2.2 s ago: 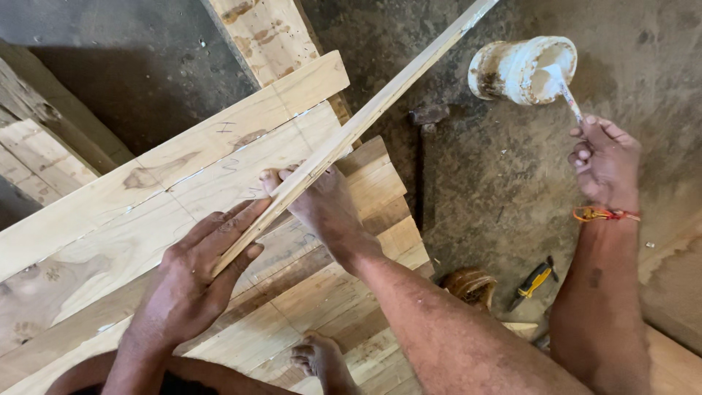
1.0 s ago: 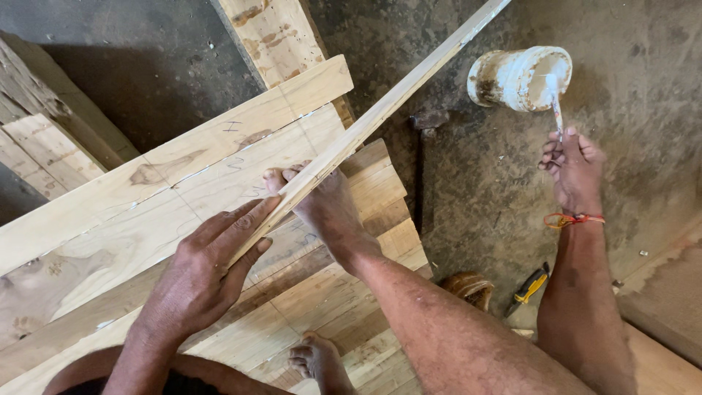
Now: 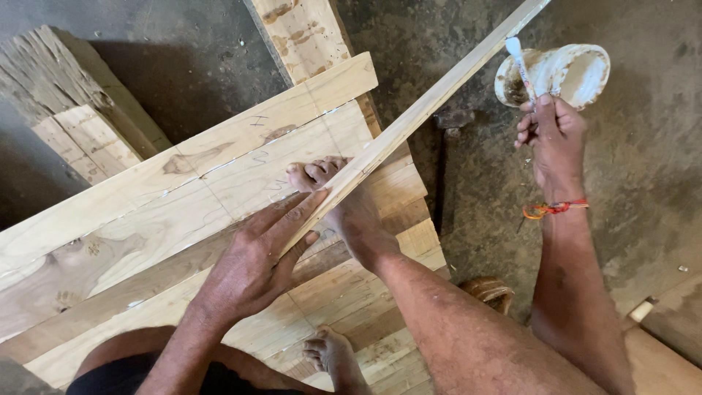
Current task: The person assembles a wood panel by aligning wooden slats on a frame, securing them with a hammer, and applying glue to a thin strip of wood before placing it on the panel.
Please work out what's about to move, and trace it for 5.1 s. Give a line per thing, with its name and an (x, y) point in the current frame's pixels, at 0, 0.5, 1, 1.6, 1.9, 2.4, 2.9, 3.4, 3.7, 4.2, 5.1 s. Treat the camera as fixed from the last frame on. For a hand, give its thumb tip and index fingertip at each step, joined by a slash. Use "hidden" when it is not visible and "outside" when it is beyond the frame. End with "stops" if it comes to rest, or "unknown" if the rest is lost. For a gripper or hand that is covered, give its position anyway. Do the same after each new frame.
long thin wooden strip: (408, 124) (408, 121) (405, 121) (400, 120) (402, 116) (400, 117) (393, 117) (388, 119) (387, 117) (388, 118) (398, 107)
white glue applicator stick: (524, 75) (513, 79) (519, 78) (479, 88) (489, 108) (479, 118) (479, 106) (448, 115) (463, 118) (455, 117) (430, 146)
left hand: (313, 241)/(320, 191) (312, 238)/(318, 188) (310, 234)/(315, 187) (305, 231)/(311, 183) (306, 228)/(310, 179) (304, 227)/(310, 182) (301, 226)/(306, 179) (302, 227)/(307, 178) (301, 225)/(307, 174) (301, 223)/(306, 176) (296, 226)/(301, 179)
right hand: (545, 96)/(526, 109) (524, 114)/(513, 116) (523, 117)/(521, 115) (486, 126)/(490, 132) (488, 145)/(498, 151) (480, 154)/(488, 157) (477, 146)/(489, 154) (454, 157)/(465, 163) (462, 162)/(465, 164) (463, 158)/(466, 160) (457, 181)/(465, 183)

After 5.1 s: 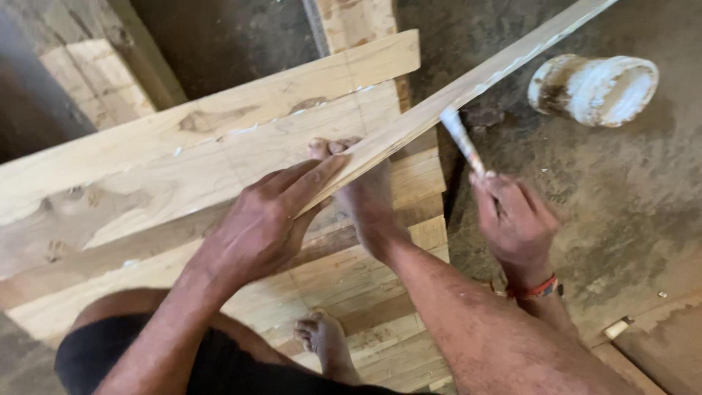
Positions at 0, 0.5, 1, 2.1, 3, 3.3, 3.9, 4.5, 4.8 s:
long thin wooden strip: (452, 99) (460, 92) (463, 85) (502, 83) (500, 85) (498, 85) (497, 86) (512, 90) (515, 90)
white glue applicator stick: (465, 145) (641, 114) hidden (633, 126) (620, 135) (620, 128) (624, 132) (599, 99) (542, 100)
left hand: (322, 208)/(335, 160) (306, 187)/(317, 168) (335, 186)/(335, 145) (405, 162)/(414, 118) (408, 161)/(413, 119) (407, 162)/(412, 122) (405, 163)/(412, 122) (402, 177)/(422, 128) (408, 175)/(425, 128)
right hand: (488, 185)/(495, 189) (668, 146)/(664, 139) (608, 109)/(605, 110) (638, 158)/(625, 160) (625, 156)/(604, 159) (614, 157)/(613, 155) (610, 159)/(622, 158) (604, 136)/(604, 137) (555, 131)/(557, 126)

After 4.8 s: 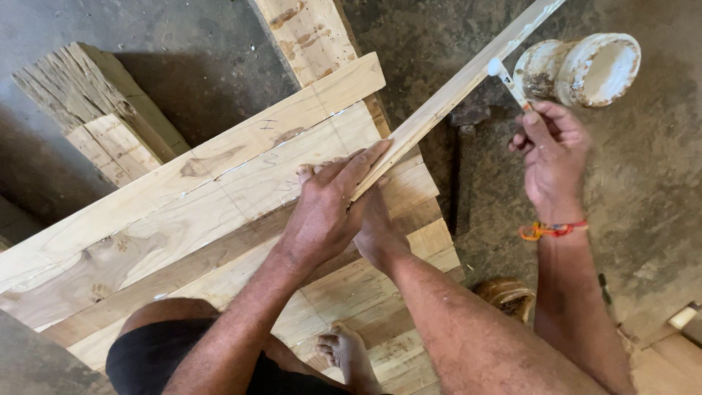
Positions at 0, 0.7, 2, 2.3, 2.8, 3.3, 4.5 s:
long thin wooden strip: (458, 90) (465, 89) (448, 88) (446, 93) (443, 86) (440, 84) (434, 79)
white glue applicator stick: (512, 88) (524, 114) (464, 150) (473, 123) (469, 124) (462, 122) (471, 127)
left hand: (375, 185)/(382, 139) (379, 190)/(386, 140) (367, 184)/(378, 132) (372, 182)/(378, 130) (371, 175)/(374, 129) (368, 174)/(372, 129) (358, 176)/(356, 137)
right hand: (531, 116)/(533, 111) (528, 157)/(532, 146) (487, 182)/(498, 181) (496, 170)/(501, 165) (486, 165)/(496, 164) (487, 179)/(491, 179) (492, 185)/(489, 185)

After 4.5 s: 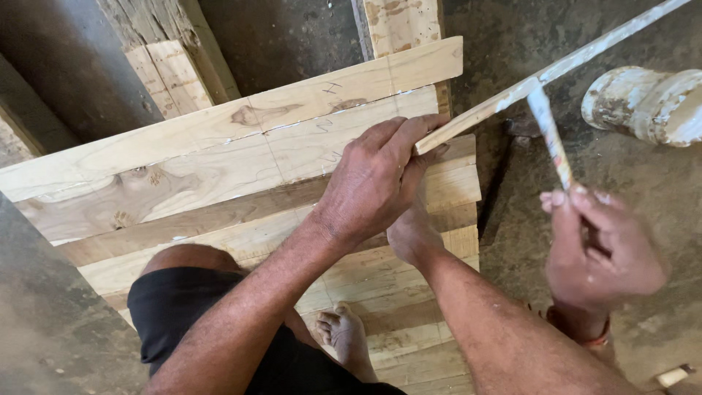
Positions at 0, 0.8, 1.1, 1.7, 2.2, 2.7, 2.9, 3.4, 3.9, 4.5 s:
long thin wooden strip: (551, 74) (545, 75) (546, 74) (545, 73) (536, 76) (534, 78) (526, 78) (521, 65) (282, 57) (262, 70)
white glue applicator stick: (551, 137) (540, 149) (539, 163) (492, 156) (518, 167) (489, 167) (492, 172) (635, 110) (624, 51) (571, 59)
left hand: (429, 160)/(440, 119) (425, 160)/(433, 121) (427, 158)/(436, 119) (435, 157)/(444, 116) (430, 152)/(438, 114) (430, 152)/(440, 112) (433, 151)/(438, 112) (389, 141)/(395, 119) (69, 123)/(91, 129) (26, 133)/(71, 129)
right hand: (558, 202)/(554, 202) (562, 204)/(554, 201) (529, 243)/(528, 244) (531, 215)/(533, 219) (539, 221)/(527, 213) (515, 247)/(510, 232) (521, 235)/(525, 227) (629, 173)/(640, 164) (616, 96)/(633, 80) (576, 97)/(581, 84)

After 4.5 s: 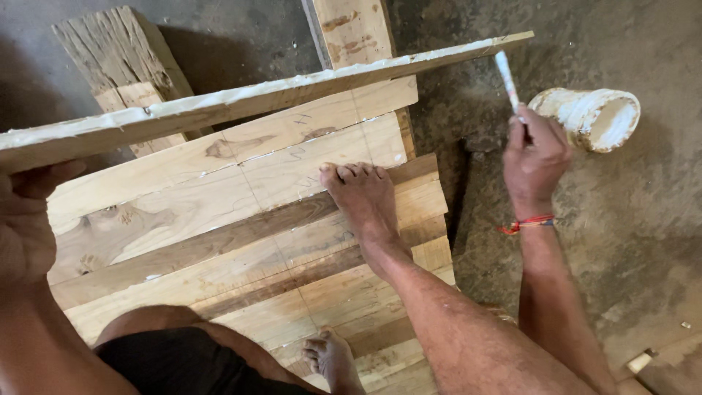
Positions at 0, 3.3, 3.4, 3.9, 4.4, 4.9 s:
long thin wooden strip: (236, 103) hidden hidden hidden hidden (258, 100)
white glue applicator stick: (509, 84) (614, 145) (615, 145) (618, 142) (584, 98) (532, 69)
right hand: (517, 116)/(519, 105) (629, 173)/(622, 173) (630, 173)/(628, 170) (624, 174)/(611, 173) (591, 133)/(575, 133) (541, 97)/(533, 101)

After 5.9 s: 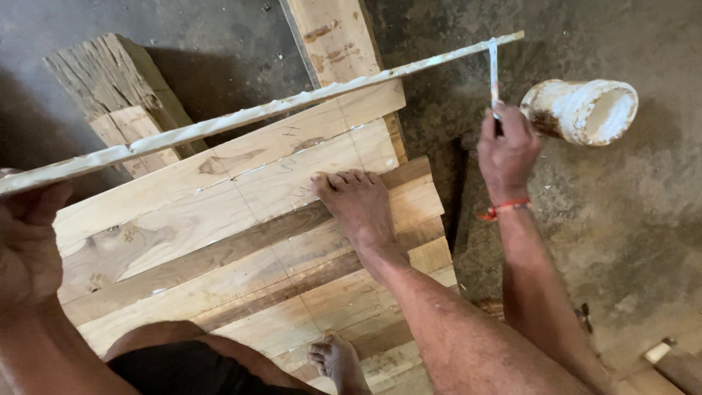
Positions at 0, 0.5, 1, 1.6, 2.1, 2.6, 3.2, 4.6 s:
long thin wooden strip: (246, 116) (247, 115) (245, 115) (245, 115) (247, 111) (235, 109) (233, 112) (203, 123)
white glue applicator stick: (495, 76) (519, 60) (520, 56) (525, 56) (531, 60) (482, 58) (469, 70) (459, 60)
left hand: outside/(33, 219) outside/(29, 202) outside/(25, 214) outside/(13, 203) outside/(22, 189) outside/(25, 204) outside/(24, 204) outside/(19, 196)
right hand: (497, 112)/(499, 112) (514, 90)/(517, 90) (519, 84)/(514, 91) (523, 83)/(523, 91) (521, 98)/(524, 103) (486, 98)/(484, 102) (473, 105)/(471, 112) (470, 95)/(471, 106)

